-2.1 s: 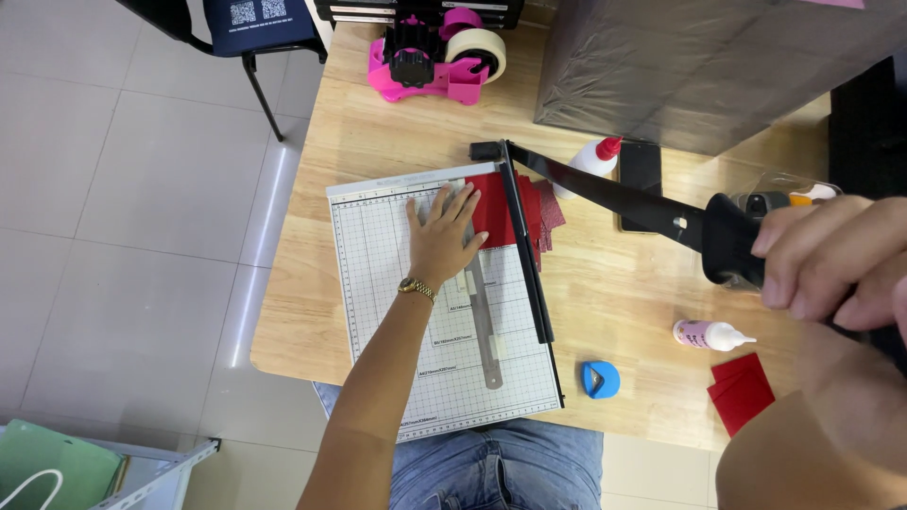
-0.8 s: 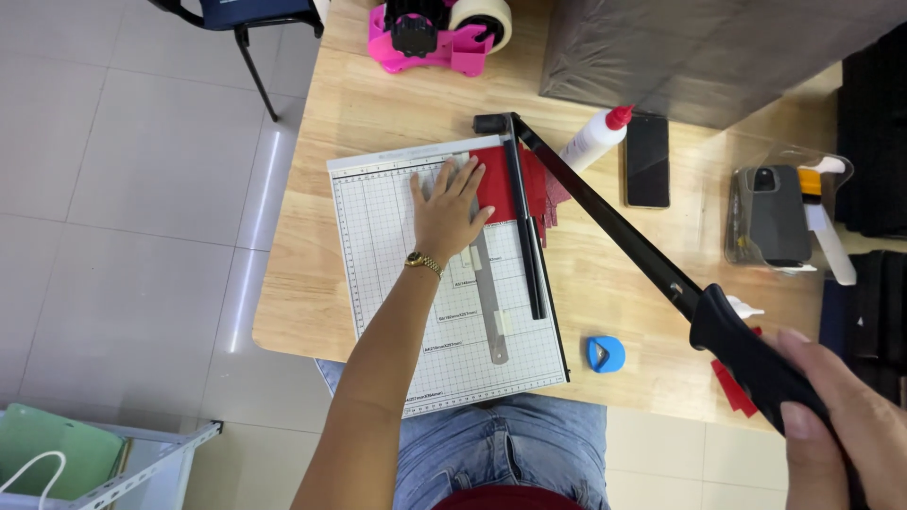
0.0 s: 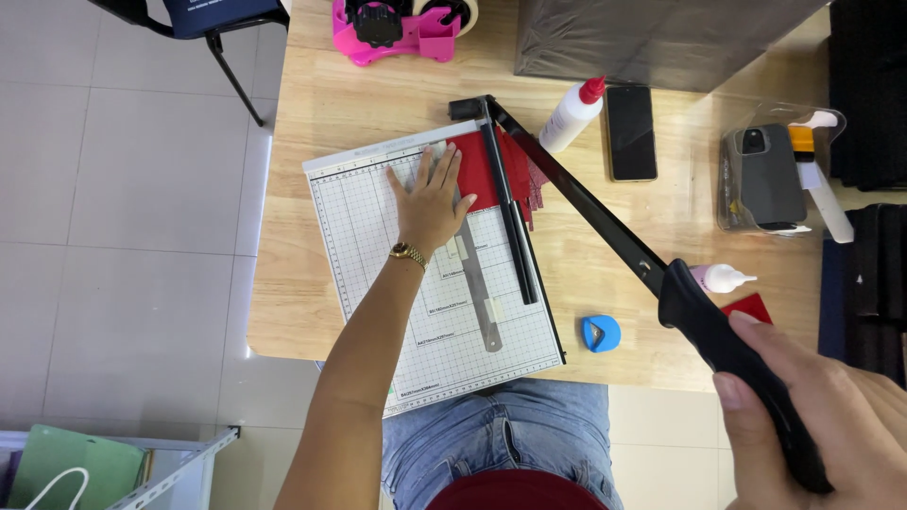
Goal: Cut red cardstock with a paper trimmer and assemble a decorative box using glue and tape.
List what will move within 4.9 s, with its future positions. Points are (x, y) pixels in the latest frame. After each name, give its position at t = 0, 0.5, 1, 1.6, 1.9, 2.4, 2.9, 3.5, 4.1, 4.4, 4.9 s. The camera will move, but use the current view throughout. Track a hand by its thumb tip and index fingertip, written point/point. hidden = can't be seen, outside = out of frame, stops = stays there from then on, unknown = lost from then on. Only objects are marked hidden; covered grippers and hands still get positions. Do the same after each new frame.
guillotine paper trimmer: (442, 269) (446, 263) (442, 266) (442, 267) (444, 267) (442, 269) (444, 277) (405, 300) (424, 279) (426, 265) (431, 248)
left hand: (476, 194)/(459, 153) (475, 194)/(458, 153) (475, 195)/(458, 153) (477, 193)/(459, 152) (478, 193)/(460, 152) (480, 193)/(462, 152) (476, 192)/(462, 153) (509, 231)/(491, 191) (473, 194)/(476, 171) (464, 182)/(466, 152) (461, 181)/(459, 138)
right hand: (731, 371)/(739, 322) (746, 361)/(738, 317) (783, 340)/(748, 304) (697, 434)/(690, 391) (650, 453)/(653, 417) (595, 463)/(606, 414) (718, 455)/(710, 400) (894, 251)/(799, 263) (866, 303)/(790, 306) (880, 315)/(793, 317) (882, 369)/(806, 324)

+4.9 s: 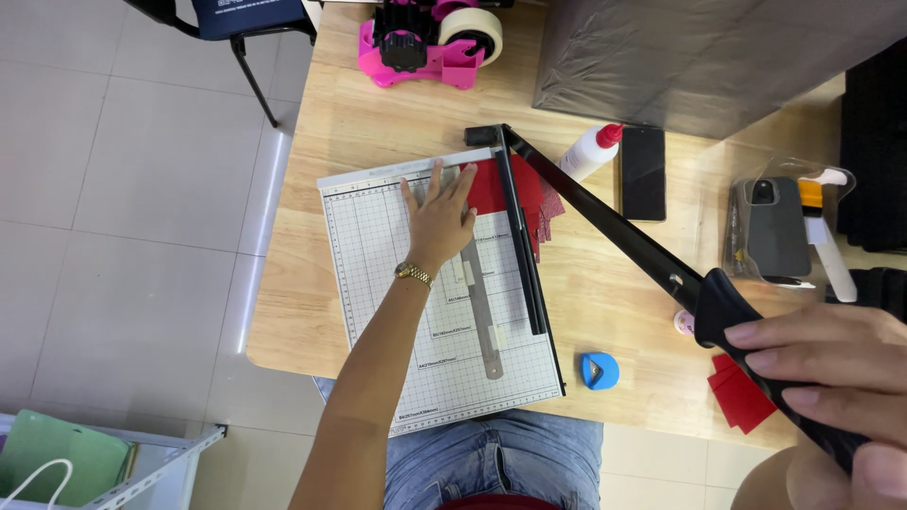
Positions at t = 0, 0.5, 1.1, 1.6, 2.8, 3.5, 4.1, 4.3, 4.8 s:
guillotine paper trimmer: (448, 290) (466, 267) (459, 268) (461, 268) (460, 264) (456, 276) (450, 284) stops
right hand: (884, 467)/(810, 405) (880, 479)/(795, 409) (811, 417)/(759, 375) (816, 420)/(766, 375) (856, 431)/(791, 376) (715, 477)/(722, 469) (634, 499)/(627, 472) outside/(618, 498) (585, 494)/(593, 489)

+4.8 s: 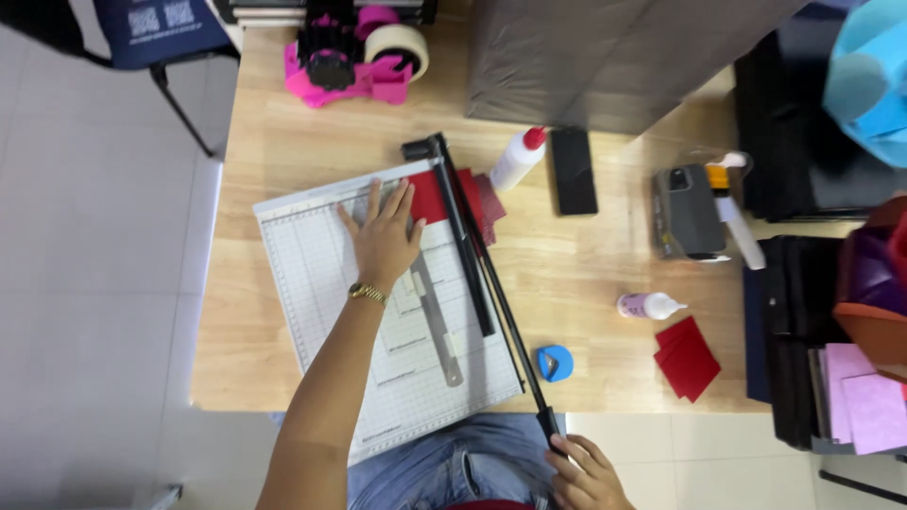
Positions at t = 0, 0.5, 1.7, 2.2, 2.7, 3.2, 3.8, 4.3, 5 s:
guillotine paper trimmer: (397, 305) (404, 370) (386, 299) stops
red cardstock square: (429, 197) (430, 199) (491, 322) (567, 365) (424, 383) (468, 418) (481, 436) (476, 437) (469, 429)
blue corner punch: (554, 363) (554, 363) (554, 363) (553, 363) (552, 364) (559, 375) (542, 399) (538, 404) (561, 379)
left hand: (422, 221)/(413, 188) (424, 221)/(413, 188) (471, 351)/(474, 312) (492, 413)/(466, 343) (438, 384)/(432, 384) (472, 424)/(469, 432) (466, 446)/(454, 471) (468, 443)/(446, 475) (449, 445)/(448, 414)
right hand: (550, 490)/(557, 484) outside/(635, 486) (499, 305)/(497, 286) (591, 369)/(596, 358) (555, 364)/(571, 353) (567, 382)/(572, 352) (555, 399)/(545, 369) (544, 406)/(536, 379) (575, 378)/(567, 355)

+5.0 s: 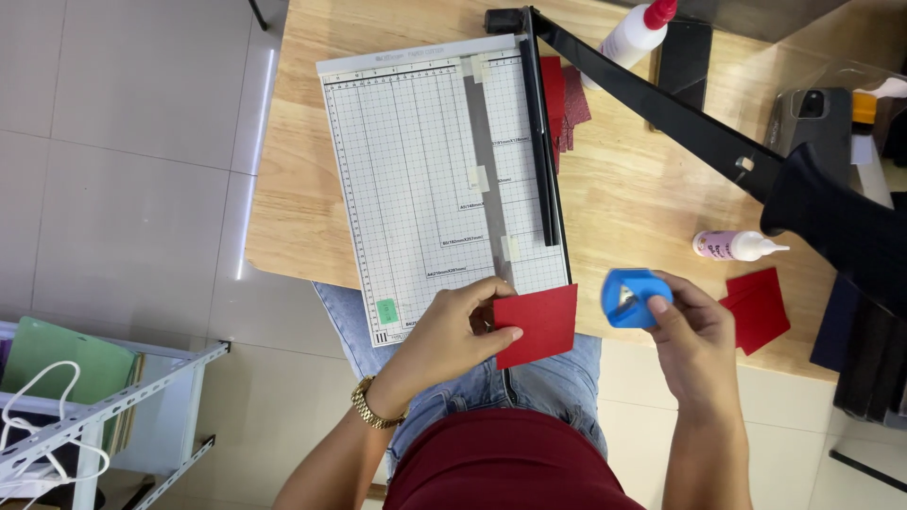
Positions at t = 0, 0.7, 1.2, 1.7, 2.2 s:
red cardstock square: (536, 326) (535, 327) (536, 325) (512, 283) (533, 284)
blue corner punch: (635, 297) (595, 313) (594, 310) (617, 274) (599, 275)
left hand: (512, 337)/(514, 308) (522, 309)/(515, 310) (528, 306)/(519, 310) (497, 273)/(495, 254) (519, 277)/(519, 259)
right hand: (654, 298)/(648, 274) (609, 309)/(599, 287) (605, 309)/(599, 288) (625, 268)/(625, 266) (613, 279)/(604, 259)

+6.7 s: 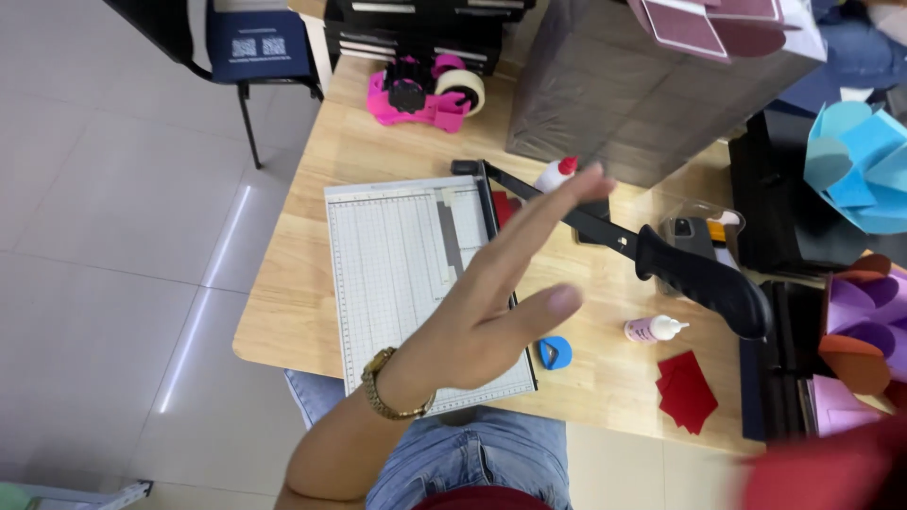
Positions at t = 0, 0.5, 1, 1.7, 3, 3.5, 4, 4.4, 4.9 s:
guillotine paper trimmer: (422, 288) (589, 237) (451, 288) (465, 304) (462, 304) (459, 301) (452, 295) (455, 292) (458, 281)
red and black explosion box with heart flaps: hidden (417, 315) (369, 246) (397, 239) (400, 244) (395, 254) (439, 294) (441, 293) (440, 332)
left hand: (565, 293)/(584, 169) (318, 335)/(309, 309) (348, 310)/(347, 296) (377, 309)/(388, 321) (369, 323)/(378, 341) (369, 334)/(376, 340) (397, 372)/(397, 361) (400, 368)/(397, 352) (373, 413)/(378, 423)

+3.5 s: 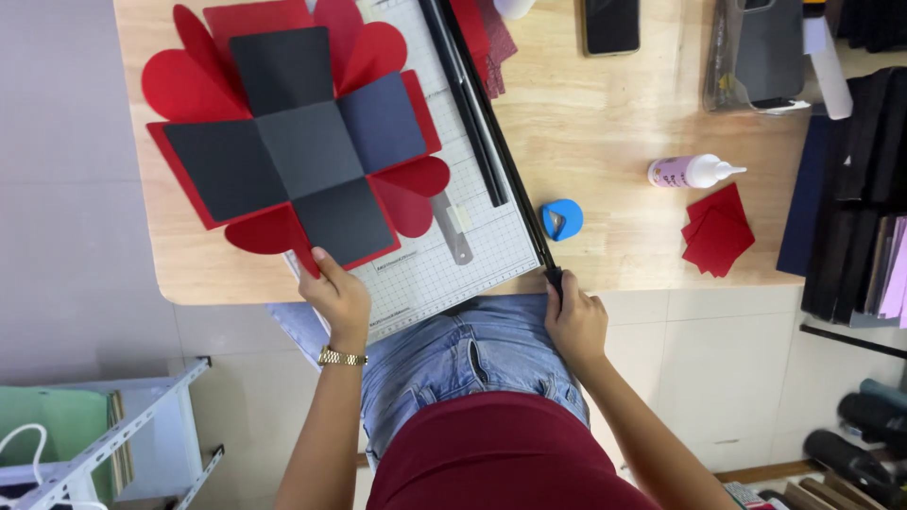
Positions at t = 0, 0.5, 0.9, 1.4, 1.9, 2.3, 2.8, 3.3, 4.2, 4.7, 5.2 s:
guillotine paper trimmer: (425, 191) (417, 179) stops
red cardstock square: (719, 237) (719, 237) (719, 237) (719, 237) (723, 235) (769, 255) (614, 279) (577, 301) (414, 310) (455, 279) (504, 265)
red and black explosion box with heart flaps: (310, 149) (397, 183) (396, 188) (405, 243) stops
small glue bottle with pink label: (692, 171) (692, 171) (692, 171) (692, 171) (692, 171) (692, 171) (692, 171) (692, 171) (704, 166) outside (778, 335)
left hand: (320, 255)/(332, 257) (373, 283)/(370, 267) (372, 283)/(364, 265) (350, 345)/(359, 349) (266, 305)/(227, 286) (387, 306)/(373, 280) (624, 365)/(584, 264) (576, 330)/(562, 264) (383, 342)/(425, 247) (389, 270)/(462, 207) (440, 252)/(504, 187)
right hand: (551, 287)/(562, 277) (568, 321)/(581, 313) (565, 322)/(581, 307) (605, 292)/(608, 277) (701, 261)/(734, 270) (762, 279)/(773, 277) (638, 299)/(644, 286) (617, 294)/(620, 288) (684, 185)/(741, 157) (897, 235)/outside (784, 399)/(848, 312)

